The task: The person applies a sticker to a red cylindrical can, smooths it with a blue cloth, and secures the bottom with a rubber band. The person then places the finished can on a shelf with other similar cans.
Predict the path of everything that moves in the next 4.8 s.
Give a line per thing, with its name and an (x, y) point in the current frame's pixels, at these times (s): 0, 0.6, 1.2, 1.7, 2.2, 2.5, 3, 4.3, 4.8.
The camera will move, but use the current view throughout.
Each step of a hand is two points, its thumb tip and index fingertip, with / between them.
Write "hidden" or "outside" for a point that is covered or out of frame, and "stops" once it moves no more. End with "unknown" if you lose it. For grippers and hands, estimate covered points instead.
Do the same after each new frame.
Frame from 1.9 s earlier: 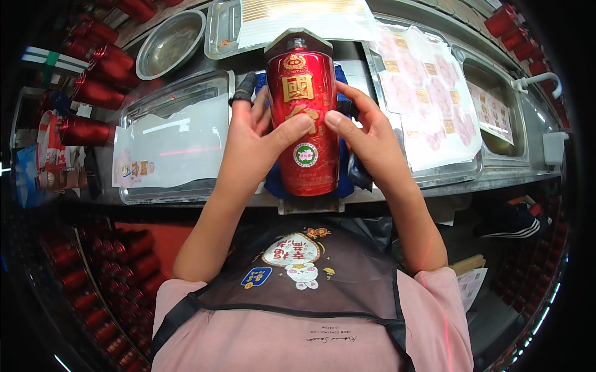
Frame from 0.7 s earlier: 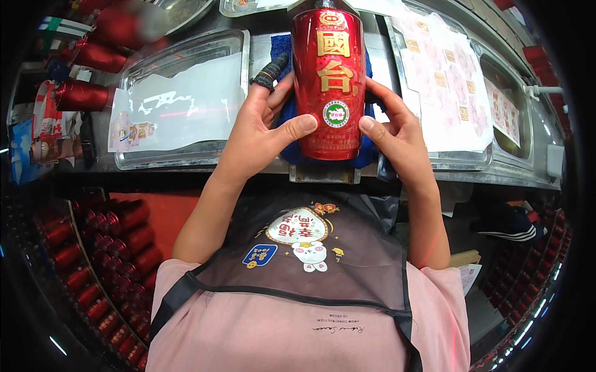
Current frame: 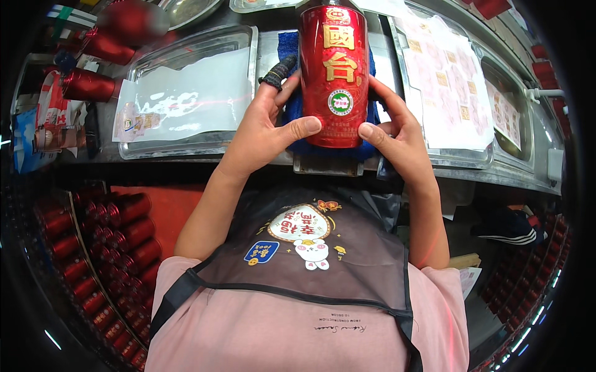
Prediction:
dark blue squeegee: (385, 168) (387, 172) (387, 170) (394, 100) (367, 36) (396, 31) (391, 53) (375, 10) (361, 37)
left hand: (324, 124)/(301, 65) (322, 125)/(300, 69) (322, 127)/(300, 66) (340, 123)/(306, 85) (345, 129)/(307, 72) (340, 90)/(329, 41) (307, 58)/(308, 51) (307, 66)/(309, 44) (306, 77)/(294, 41)
right hand: (359, 127)/(370, 79) (362, 131)/(367, 83) (361, 133)/(366, 81) (387, 107)/(403, 64) (360, 35)/(364, 14) (390, 25)/(399, 13) (385, 45)/(395, 33) (363, 13)/outside (363, 53)/(360, 37)

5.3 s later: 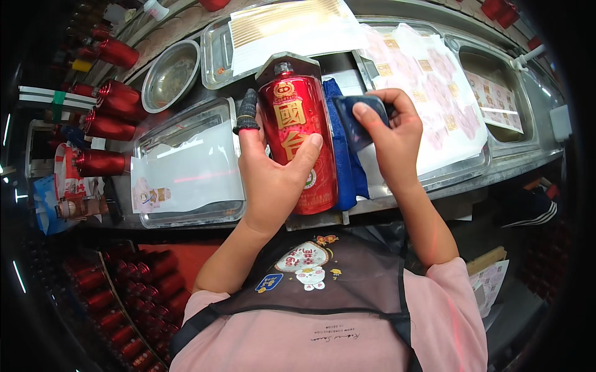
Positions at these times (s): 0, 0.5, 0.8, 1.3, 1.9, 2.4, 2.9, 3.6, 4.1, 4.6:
red bottle with gold lettering: (297, 139) (296, 138) (296, 140) (295, 140) (300, 139) (299, 139) (301, 139) (311, 134) (300, 139) (298, 138)
dark blue squeegee: (360, 118) (364, 118) (352, 162) (356, 170) (349, 183) (325, 200) (317, 198) (334, 212) (347, 203) (371, 193)
left hand: (315, 135)/(279, 115) (311, 141)/(265, 106) (318, 155)/(267, 108) (298, 154)/(260, 113) (324, 199)/(286, 140) (326, 194)/(272, 143) (325, 195)/(274, 143) (325, 199)/(277, 140) (305, 197)/(270, 138) (296, 194)/(265, 138)
right hand: (355, 107)/(364, 97) (359, 106)/(369, 100) (349, 151)/(362, 136) (351, 157)/(367, 153) (337, 179)/(348, 168) (312, 213)/(303, 205) (313, 211)/(297, 202) (332, 221)/(320, 218) (344, 196)/(358, 183) (369, 181)/(381, 175)

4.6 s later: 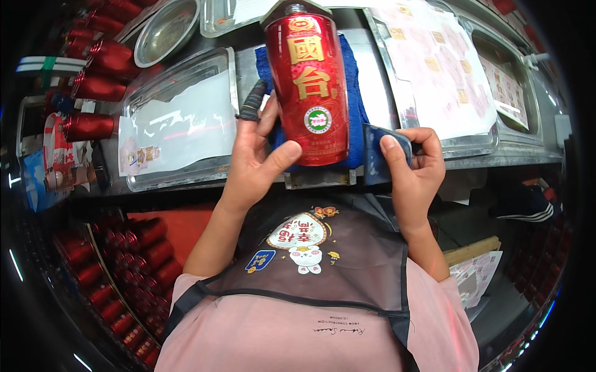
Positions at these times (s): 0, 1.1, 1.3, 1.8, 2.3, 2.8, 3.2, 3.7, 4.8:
dark blue squeegee: (385, 153) (373, 103) (361, 104) (360, 83) (369, 83) (387, 69) (369, 62) (367, 56) (364, 65)
left hand: (302, 147)/(268, 86) (314, 97)/(279, 75) (315, 98)/(279, 75) (309, 79)/(277, 59) (316, 67)/(283, 47) (319, 38)/(283, 36) (299, 34)/(270, 37) (294, 38)/(271, 40) (303, 104)/(307, 84)
right hand: (384, 140)/(396, 135) (375, 81)/(371, 71) (350, 96)/(362, 72) (350, 76)/(359, 57) (353, 74)/(369, 55) (374, 57)/(394, 40) (355, 51)/(371, 34) (353, 45)/(366, 34) (352, 53)/(363, 41)

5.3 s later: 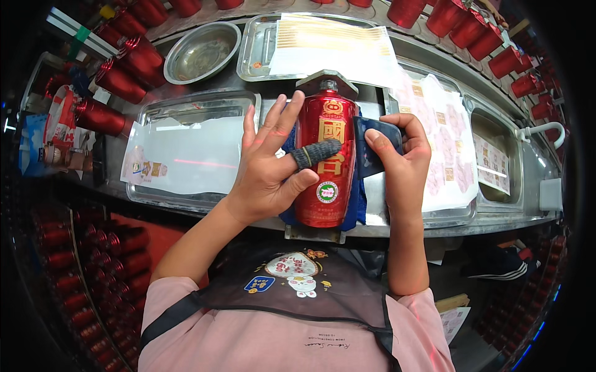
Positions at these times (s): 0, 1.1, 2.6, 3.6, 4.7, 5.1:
dark blue squeegee: (377, 145) (364, 179) (358, 154) (348, 147) (376, 140) (381, 155)
left hand: (319, 176)/(320, 155) (331, 112)/(313, 103) (325, 133)/(299, 126) (295, 139)/(293, 138) (327, 114)/(309, 98) (343, 132)/(311, 109)
right hand: (370, 134)/(379, 122) (346, 134)/(360, 120) (353, 161)/(348, 149) (333, 163)/(325, 149) (380, 128)/(391, 126) (381, 137)/(394, 132)

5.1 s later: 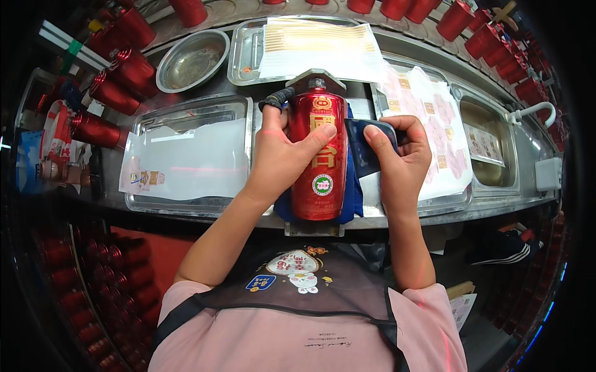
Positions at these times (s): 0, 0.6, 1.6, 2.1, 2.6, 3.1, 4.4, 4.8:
dark blue squeegee: (371, 145) (363, 123) (325, 181) (356, 190) (356, 167) (368, 151) (346, 186) (352, 185)
left hand: (332, 126)/(300, 107) (314, 138)/(311, 117) (272, 157)/(270, 134) (310, 159)/(294, 124) (309, 153)/(290, 121) (331, 161)/(302, 132) (321, 190)/(291, 134) (308, 185)/(283, 134)
right hand: (369, 128)/(382, 122) (359, 111)/(368, 100) (326, 201)/(317, 196) (345, 190)/(354, 177) (355, 154)/(366, 145) (367, 134)/(376, 133) (333, 144)/(344, 144) (338, 145)/(342, 146)

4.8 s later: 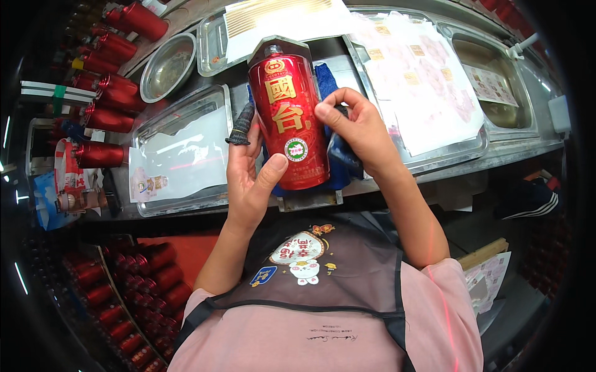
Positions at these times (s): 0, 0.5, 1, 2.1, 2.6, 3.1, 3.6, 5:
dark blue squeegee: (343, 149) (352, 133) (348, 108) (336, 156) (378, 48) (361, 31) (365, 27) (379, 218)
left hand: (284, 157)/(256, 112) (276, 152)/(251, 114) (304, 107)/(269, 97) (307, 177)/(287, 125) (280, 169)/(233, 106) (231, 137)/(198, 100) (216, 69)/(205, 55) (301, 192)/(287, 158)
right hand: (315, 109)/(323, 109) (340, 95)/(342, 97) (339, 97)/(349, 80) (321, 174)/(325, 159) (356, 15)/(366, 20) (342, 15)/(351, 16) (351, 2)/(356, 4) (341, 181)/(344, 186)

